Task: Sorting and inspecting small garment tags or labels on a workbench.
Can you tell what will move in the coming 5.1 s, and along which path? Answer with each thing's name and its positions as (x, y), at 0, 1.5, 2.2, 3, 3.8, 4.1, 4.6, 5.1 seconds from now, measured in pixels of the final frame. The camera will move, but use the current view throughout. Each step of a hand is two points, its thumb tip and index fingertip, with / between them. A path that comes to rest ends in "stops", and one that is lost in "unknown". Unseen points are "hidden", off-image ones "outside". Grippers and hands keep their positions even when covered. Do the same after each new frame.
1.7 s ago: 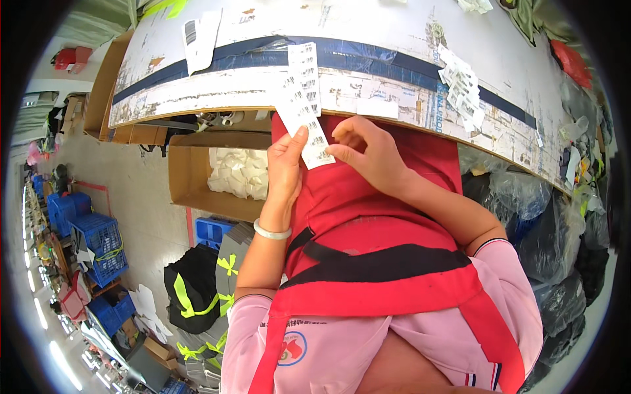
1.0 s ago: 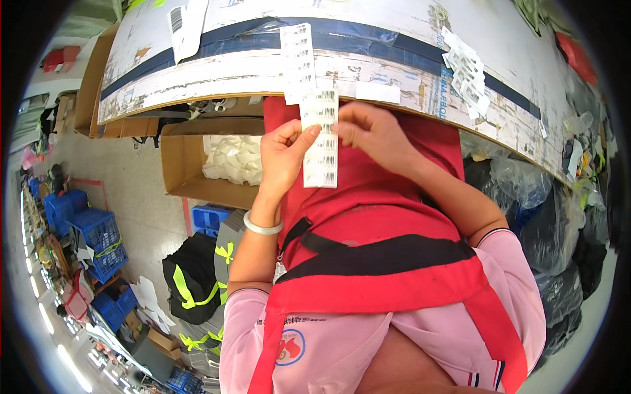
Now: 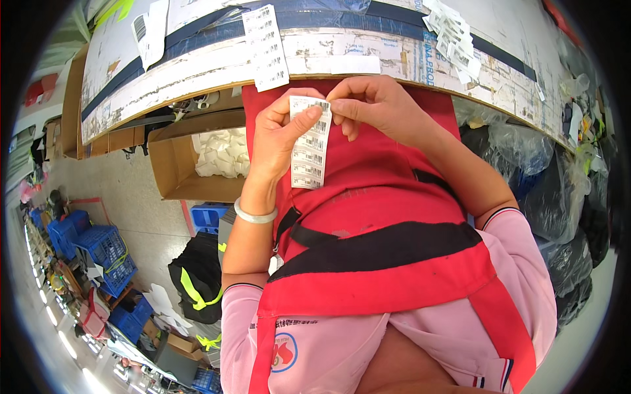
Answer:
small barcode label: (310, 105) (350, 63) (349, 63) (468, 57) hidden hidden hidden hidden
small barcode label: (315, 125) (318, 106) (319, 106) (322, 106) (321, 123) (349, 64) stops
small barcode label: (312, 141) (315, 123) (314, 121) (318, 121) (322, 136) (315, 124) stops
small barcode label: (310, 156) (312, 138) (311, 137) (316, 137) (320, 151) (314, 140) stops
small barcode label: (308, 168) (310, 154) (309, 153) (313, 153) (317, 164) (313, 156) stops
left hand: (319, 107)/(322, 102) (308, 104)/(315, 105) (307, 103)/(314, 104) (309, 104)/(315, 102) (301, 94)/(312, 101) (303, 96)/(314, 104) stops
right hand: (336, 105)/(328, 110) (359, 55)/(364, 61) (357, 55)/(362, 61) (460, 61)/(474, 58) (338, 123)/(336, 120) (363, 62)/(363, 65) (362, 54)/(364, 60) (361, 54)/(365, 61)

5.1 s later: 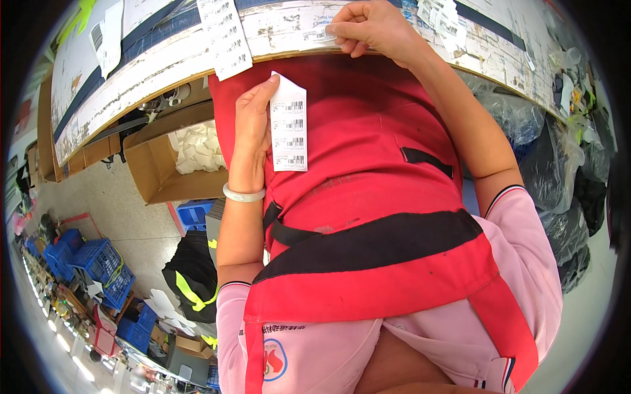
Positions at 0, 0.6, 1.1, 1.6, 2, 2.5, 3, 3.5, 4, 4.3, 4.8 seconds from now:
white barcode label strip: (289, 123) (289, 123) (284, 126) (290, 116) (297, 117) (311, 119) (289, 121) stops
small barcode label: (318, 36) (318, 37) (428, 12) hidden hidden hidden hidden hidden hidden hidden hidden
small barcode label: (288, 106) (288, 106) (283, 110) (290, 102) (296, 100) (301, 94) (323, 35) (319, 35) (318, 36) (316, 37) (388, 14)
small barcode label: (289, 124) (289, 124) (285, 129) (293, 122) (298, 119) (310, 110) (289, 116) (288, 116) stops
small barcode label: (289, 142) (289, 141) (286, 148) (296, 140) (301, 137) (316, 128) (292, 134) (290, 133) stops
small barcode label: (290, 161) (289, 159) (288, 164) (299, 157) (303, 154) (321, 146) (294, 152) (293, 151) (293, 150) (291, 150) (295, 147)
left hand: (274, 79)/(286, 85) (274, 78)/(286, 85) (266, 80)/(283, 86) (263, 73)/(282, 75) (293, 95)/(298, 77) (306, 98)/(311, 93) (277, 77)/(297, 87) (281, 80)/(296, 86) (281, 81)/(295, 85) (280, 81)/(294, 85) (275, 91)/(284, 79)
right hand: (332, 26)/(337, 32) (331, 25)/(335, 32) (436, 12)/(434, 16) (378, 54)/(380, 53) (316, 109)/(320, 114) (322, 82)/(319, 79) (335, 25)/(339, 31) (332, 27)/(337, 33) (333, 25)/(337, 33) (330, 26)/(335, 34) (408, 14)/(407, 19)

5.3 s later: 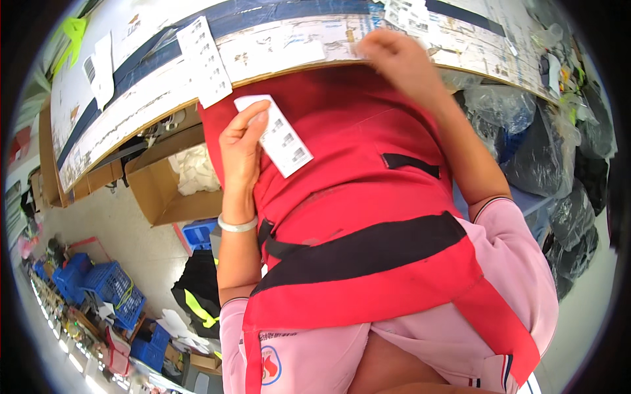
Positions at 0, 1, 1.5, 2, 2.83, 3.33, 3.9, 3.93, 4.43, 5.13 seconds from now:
white barcode label strip: (277, 134) (281, 138) (283, 137) (282, 137) (283, 133) (276, 124) (281, 119) (281, 119) (279, 127) (279, 127)
small barcode label: (274, 127) (290, 73) (292, 55) (289, 56) (318, 43) (409, 16) hidden hidden hidden hidden
small barcode label: (283, 143) (287, 149) (287, 147) (287, 146) (289, 141) (287, 128) (279, 124) (278, 123) (296, 57) (291, 57)
small barcode label: (294, 159) (294, 165) (294, 163) (293, 163) (296, 157) (301, 142) (297, 133) (298, 132) (294, 152) (294, 151)
left hand: (264, 117)/(264, 104) (263, 109)/(285, 119) (270, 110)/(283, 116) (271, 111)/(283, 114) (262, 111)/(279, 107) (274, 123)/(278, 111) (288, 127)/(291, 118) (289, 127)/(292, 118) (259, 108)/(284, 118) (265, 109)/(284, 118)
right hand: (360, 58)/(364, 57) (303, 66)/(305, 67) (298, 45)/(305, 50) (300, 44)/(307, 51) (331, 33)/(333, 39) (402, 27)/(415, 26) (296, 113)/(298, 115) (295, 109)/(297, 110) (306, 48)/(310, 51) (302, 44)/(307, 51)

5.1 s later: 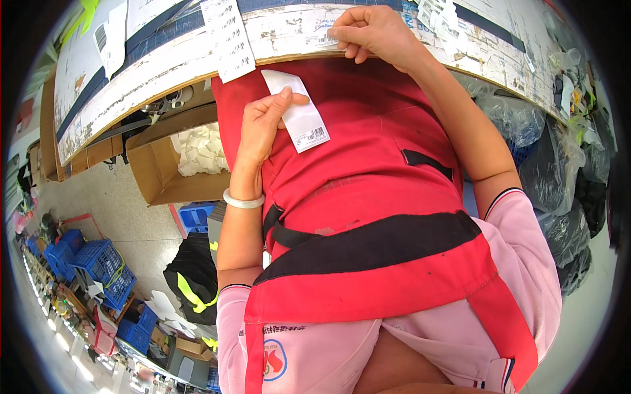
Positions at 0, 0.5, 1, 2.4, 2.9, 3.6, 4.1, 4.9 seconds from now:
small barcode label: (320, 40) (319, 41) (371, 30) hidden hidden hidden hidden hidden
small barcode label: (312, 137) (310, 136) (310, 136) (315, 64) (320, 36) (318, 38) (317, 37) (439, 32)
right hand: (335, 30)/(338, 37) (332, 32)/(336, 38) (385, 22)/(383, 28) (329, 57)/(329, 60) (329, 27)/(335, 33) (332, 26)/(336, 33) (331, 27)/(334, 34) (441, 33)/(450, 34)

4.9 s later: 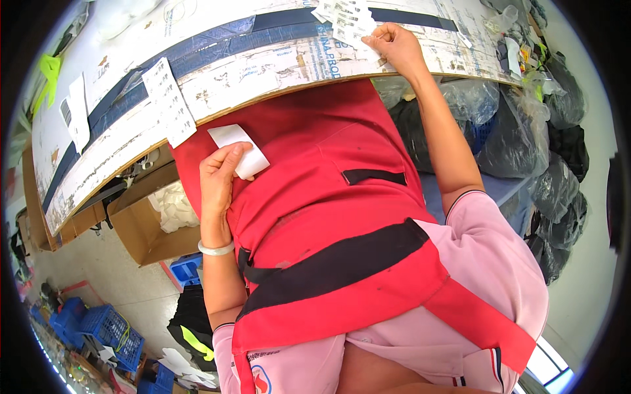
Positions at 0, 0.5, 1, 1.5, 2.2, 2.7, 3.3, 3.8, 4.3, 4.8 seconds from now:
white barcode label strip: (241, 150) (178, 203) hidden hidden hidden hidden hidden hidden hidden hidden
white barcode label strip: (169, 101) (169, 101) (169, 101) (169, 103) (166, 111) (194, 168) (223, 181) (226, 180) (242, 180) (239, 176)
small barcode label: hidden hidden hidden hidden hidden (168, 136) (211, 146) (220, 146) (237, 130) (247, 89)
small barcode label: hidden hidden hidden hidden hidden hidden (222, 161) (230, 164) (248, 150) (240, 145)
left hand: (238, 148)/(249, 146) (168, 203)/(171, 193) (178, 207)/(166, 208) (171, 183)/(166, 176) (181, 174)/(199, 167) (193, 163)/(204, 154) (221, 145)/(228, 144) (228, 148)/(226, 142) (234, 145)/(239, 141) (227, 145)/(236, 144)
right hand: (364, 43)/(374, 40) (380, 52)/(384, 42) (208, 138)/(194, 120) (198, 133)/(192, 125) (195, 142)/(190, 138) (228, 184)/(236, 180) (233, 131)/(233, 136) (235, 153)/(235, 161) (252, 120)/(251, 126) (257, 79)/(262, 82)

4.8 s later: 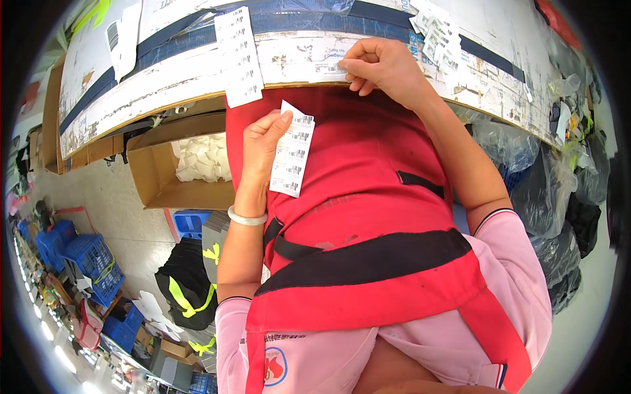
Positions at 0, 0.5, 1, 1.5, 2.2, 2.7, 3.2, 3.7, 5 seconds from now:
small barcode label: (329, 68) (330, 70) (328, 70) (377, 58) hidden hidden hidden hidden hidden
small barcode label: (301, 120) (299, 119) (298, 118) (293, 121) (308, 119) (298, 135) (333, 67) (329, 69) (442, 63)
left hand: (288, 116)/(296, 118) (286, 114)/(295, 117) (286, 113)/(293, 117) (280, 117)/(287, 116) (294, 114)/(300, 114) (280, 109)/(292, 113) (283, 105)/(296, 111) (283, 105)/(295, 111) (276, 105)/(291, 106)
right hand: (345, 63)/(347, 68) (342, 64)/(346, 70) (340, 64)/(345, 70) (396, 54)/(391, 59) (356, 96)/(354, 93) (314, 134)/(314, 131) (346, 60)/(347, 63) (340, 62)/(344, 66) (447, 64)/(454, 68)

